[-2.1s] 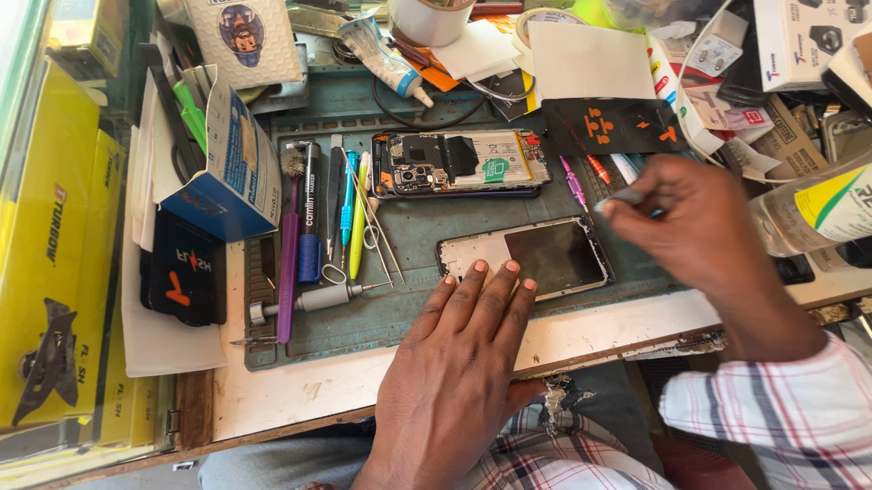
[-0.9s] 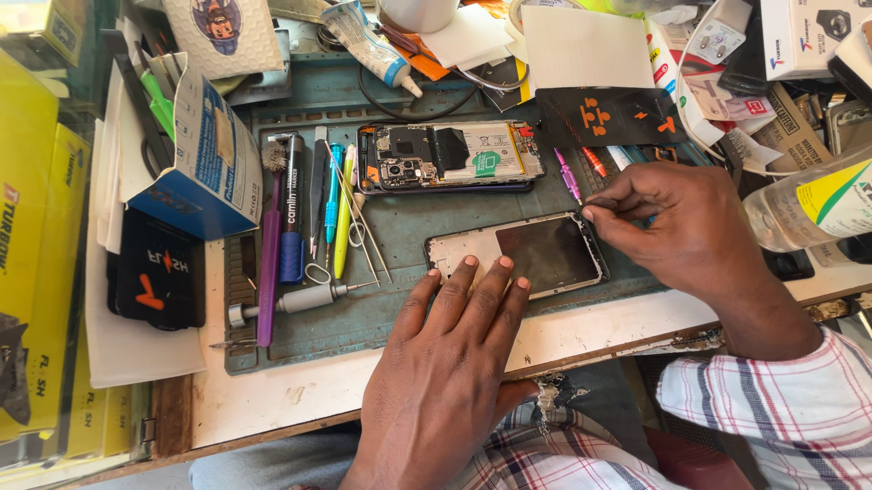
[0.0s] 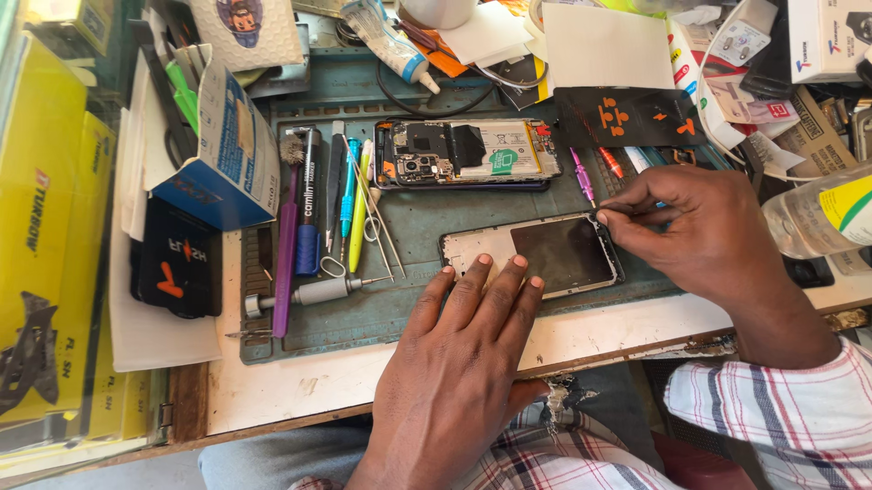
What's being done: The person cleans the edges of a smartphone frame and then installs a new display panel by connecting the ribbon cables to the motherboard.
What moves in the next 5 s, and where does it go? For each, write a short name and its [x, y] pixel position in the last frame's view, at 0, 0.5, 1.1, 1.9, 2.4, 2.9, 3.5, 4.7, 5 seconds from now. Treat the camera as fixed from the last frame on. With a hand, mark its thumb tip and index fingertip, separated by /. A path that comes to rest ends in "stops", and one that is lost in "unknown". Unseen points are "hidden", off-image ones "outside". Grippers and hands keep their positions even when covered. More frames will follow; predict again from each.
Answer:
small razor blade: [597, 212] [614, 199] [614, 213] [609, 228] [617, 244] [621, 230] [613, 252] [646, 252] [650, 246]
left hand: [544, 398]/[530, 277] [542, 395]/[530, 273] [541, 407]/[538, 275] [537, 396]/[537, 268] [535, 395]/[536, 270] [537, 395]/[539, 271] [532, 396]/[532, 275] [559, 366]/[434, 260] [570, 386]/[514, 248]
right hand: [605, 218]/[612, 209] [623, 203]/[630, 190] [628, 221]/[619, 209] [621, 233]/[617, 223] [634, 252]/[626, 239] [637, 241]/[631, 227] [634, 257]/[621, 248] [661, 246]/[655, 238] [661, 241]/[656, 232]

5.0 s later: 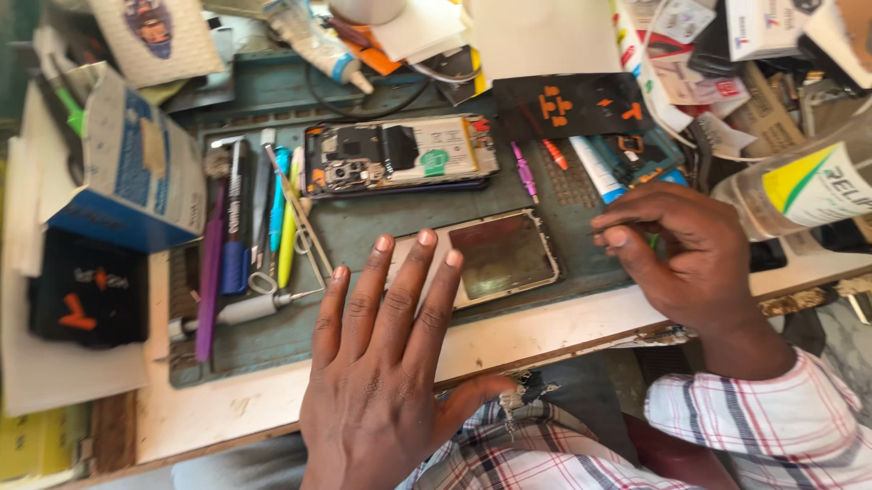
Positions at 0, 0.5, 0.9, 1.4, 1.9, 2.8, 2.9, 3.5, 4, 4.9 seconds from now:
small razor blade: [598, 237] [577, 235] [559, 241] [557, 241] [551, 231] [546, 222] [547, 228] [570, 214] [603, 246] [603, 246]
left hand: [514, 387]/[447, 250] [501, 401]/[480, 271] [497, 398]/[479, 271] [491, 395]/[476, 272] [494, 395]/[476, 272] [491, 394]/[477, 273] [494, 397]/[476, 273] [491, 394]/[475, 273] [511, 404]/[473, 258] [509, 317]/[476, 228]
right hand: [609, 231]/[604, 222] [590, 241]/[585, 228] [579, 248]/[570, 234] [577, 247]/[572, 236] [572, 238]/[570, 225] [563, 224]/[567, 214] [563, 233]/[565, 221] [588, 216]/[583, 204] [676, 197]/[678, 163] [762, 248]/[742, 192]

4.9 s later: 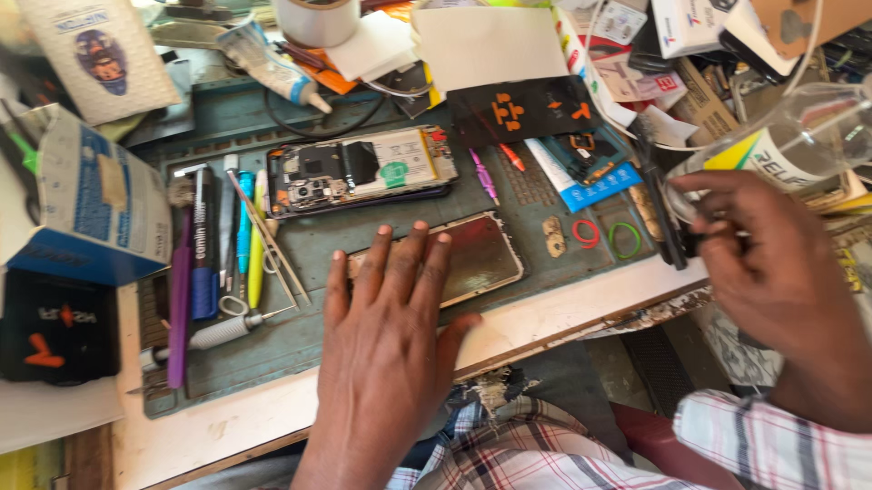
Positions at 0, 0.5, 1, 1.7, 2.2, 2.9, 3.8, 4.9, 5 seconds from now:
black cleaning brush: [657, 193] [653, 157] [635, 163] [606, 229] [588, 242] [559, 241] [584, 233] stops
left hand: [475, 316]/[436, 232] [457, 306]/[441, 233] [458, 300]/[442, 234] [458, 307]/[445, 229] [447, 304]/[446, 242] [449, 304]/[446, 239] [451, 305]/[448, 238] [468, 304]/[471, 226] [507, 317]/[500, 233]
right hand: [703, 227]/[679, 177] [663, 203]/[647, 173] [655, 181]/[646, 161] [605, 245]/[589, 216] [614, 236]/[566, 229] [575, 231]/[534, 228] [581, 234]/[543, 228] [589, 230]/[556, 221] [589, 234]/[547, 222]

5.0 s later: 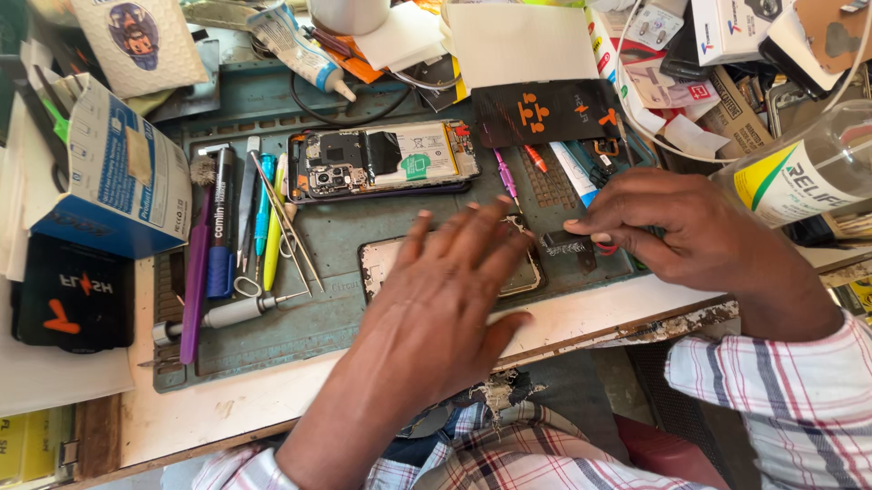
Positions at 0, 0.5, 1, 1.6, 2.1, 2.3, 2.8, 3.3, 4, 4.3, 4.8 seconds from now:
black cleaning brush: [606, 237] [600, 250] [597, 253] [604, 277] [595, 268] [611, 271] [594, 281] [579, 281] [571, 282] [557, 291] [570, 285]
left hand: [526, 318]/[524, 232] [531, 329]/[528, 238] [530, 329]/[529, 238] [530, 326]/[527, 235] [531, 330]/[527, 239] [533, 330]/[529, 238] [530, 329]/[528, 236] [532, 334]/[530, 240] [534, 336]/[532, 246] [535, 342]/[535, 248] [542, 341]/[538, 247]
right hand: [614, 241]/[572, 226] [608, 252]/[584, 241] [605, 259]/[580, 245] [630, 274]/[576, 274] [603, 266]/[574, 253] [631, 261]/[603, 258] [619, 275]/[563, 265] [615, 276]/[554, 270] [613, 281]/[550, 279] [590, 289]/[545, 288] [608, 277]/[544, 280]

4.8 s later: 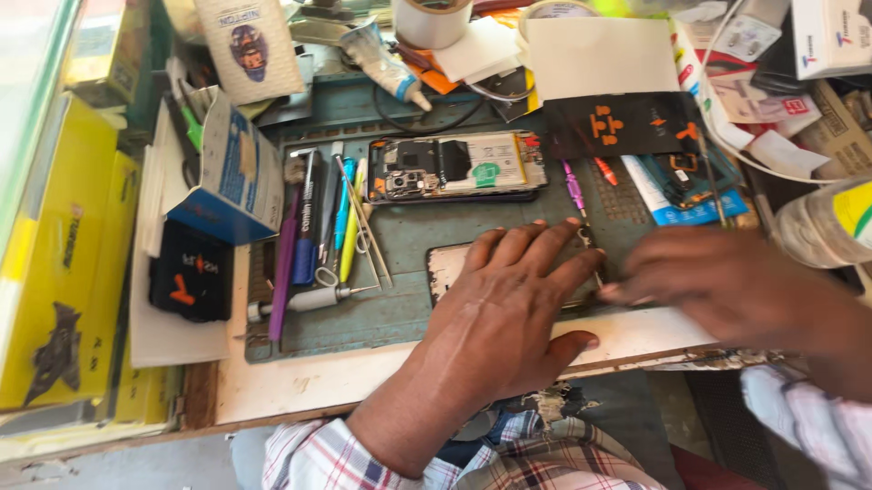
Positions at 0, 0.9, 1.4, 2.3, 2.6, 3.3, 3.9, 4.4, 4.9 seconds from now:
black cleaning brush: [624, 297] [607, 304] [611, 304] [589, 307] [603, 304] [676, 243] [659, 296] [639, 241] [647, 234]
left hand: [591, 349]/[592, 256] [581, 348]/[589, 255] [586, 348]/[590, 256] [578, 346]/[582, 253] [578, 346]/[582, 254] [576, 346]/[570, 241] [578, 346]/[576, 245] [579, 345]/[589, 263] [579, 347]/[588, 265]
right hand: [665, 292]/[596, 290] [650, 304]/[604, 298] [658, 302]/[600, 298] [635, 307]/[597, 299] [658, 311]/[616, 298] [686, 257]/[660, 229] [691, 300]/[634, 282] [639, 253]/[623, 231] [643, 242]/[617, 226]

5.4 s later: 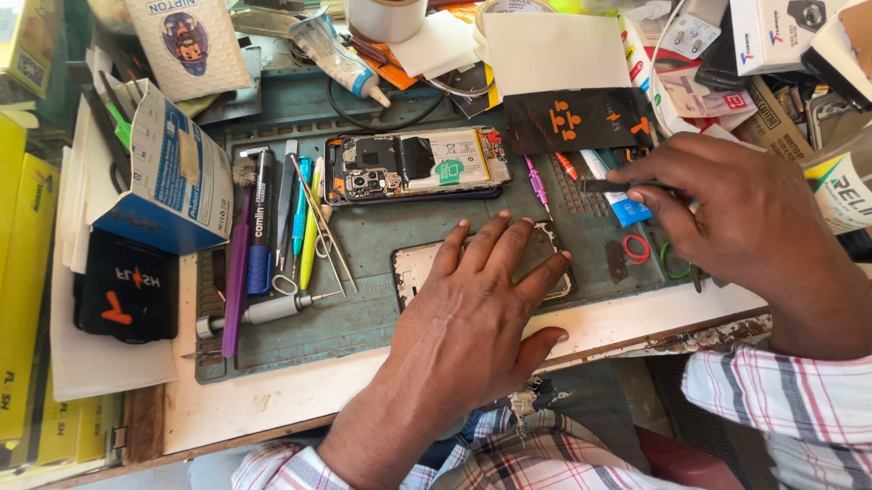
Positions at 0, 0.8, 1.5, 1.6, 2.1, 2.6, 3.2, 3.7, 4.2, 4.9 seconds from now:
small razor blade: [616, 260] [616, 260] [616, 260] [616, 260] [633, 219] [574, 193] [559, 213] [553, 218] [553, 218] [544, 217]
black cleaning brush: [638, 188] [671, 138] stops
left hand: [560, 337]/[561, 257] [534, 337]/[562, 284] [539, 360]/[565, 324] [536, 362]/[562, 326] [539, 357]/[552, 326] [547, 308]/[518, 233] [550, 305]/[490, 227] [548, 301]/[490, 229] stops
right hand: [644, 197]/[624, 175] [663, 154]/[649, 123] [645, 209]/[637, 201] [615, 272]/[608, 232] [632, 226]/[633, 216] [590, 207]/[577, 187] [570, 232]/[576, 220] [565, 233]/[573, 220] [565, 233]/[574, 221] [556, 230]/[566, 220]

